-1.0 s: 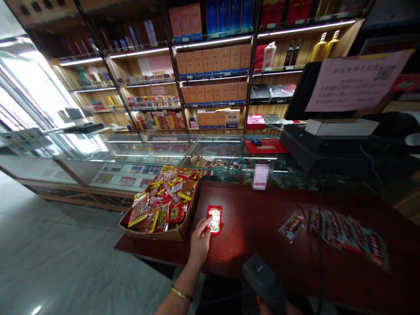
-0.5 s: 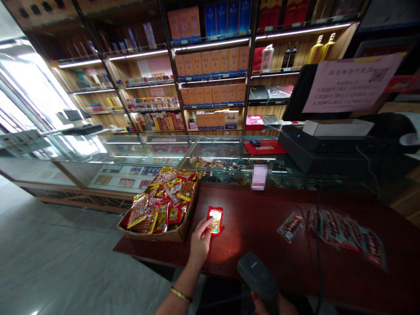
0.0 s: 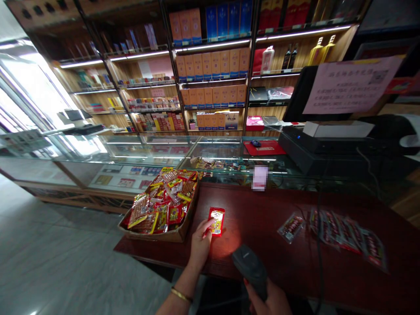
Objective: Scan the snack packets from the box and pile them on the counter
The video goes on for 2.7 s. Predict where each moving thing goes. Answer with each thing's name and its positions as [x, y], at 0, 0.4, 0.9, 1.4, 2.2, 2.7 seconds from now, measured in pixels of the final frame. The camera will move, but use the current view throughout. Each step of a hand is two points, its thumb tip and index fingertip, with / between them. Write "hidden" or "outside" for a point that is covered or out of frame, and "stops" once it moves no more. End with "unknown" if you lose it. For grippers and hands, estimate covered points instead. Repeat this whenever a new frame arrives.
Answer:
black handheld barcode scanner: [250, 268] [246, 264] [240, 257] [234, 251] [248, 258] [243, 250]
right hand: [247, 279]/[248, 288] [244, 275]/[242, 279] [239, 266]/[236, 269] [233, 262]/[231, 264] [244, 269]/[244, 277] [242, 261]/[240, 264]

